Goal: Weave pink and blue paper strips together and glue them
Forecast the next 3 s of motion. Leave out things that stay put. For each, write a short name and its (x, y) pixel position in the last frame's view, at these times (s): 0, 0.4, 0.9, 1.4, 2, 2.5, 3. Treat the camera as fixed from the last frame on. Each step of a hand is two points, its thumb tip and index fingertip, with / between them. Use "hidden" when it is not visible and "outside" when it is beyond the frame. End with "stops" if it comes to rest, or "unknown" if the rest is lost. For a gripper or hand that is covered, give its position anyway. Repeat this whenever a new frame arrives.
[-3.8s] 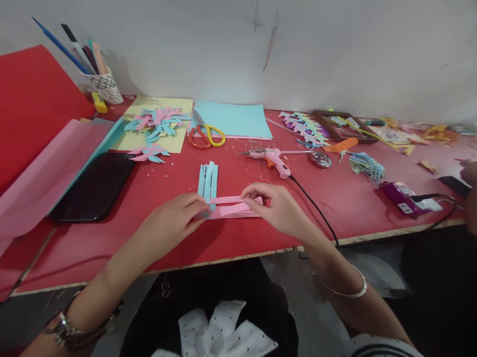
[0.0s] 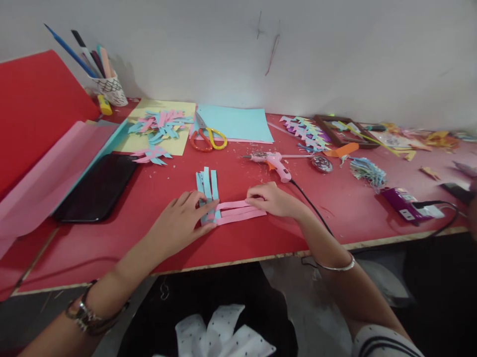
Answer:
woven pink and blue paper strips: (219, 207) (219, 208) (223, 205) (213, 205) (208, 203) (215, 208) (212, 190)
pink hot glue gun: (273, 162) (273, 162) (273, 162) (273, 160) (264, 132) (272, 133) (273, 134)
left hand: (213, 220)/(216, 205) (213, 220)/(217, 204) (222, 200)/(217, 203) (203, 184)/(200, 203) (200, 175)/(202, 191) (212, 221)/(211, 209) (217, 201)/(205, 197)
right hand: (246, 199)/(256, 206) (245, 198)/(251, 205) (242, 177)/(244, 185) (281, 177)/(283, 179) (269, 146)/(273, 150) (277, 148)/(277, 148) (277, 148)/(277, 150)

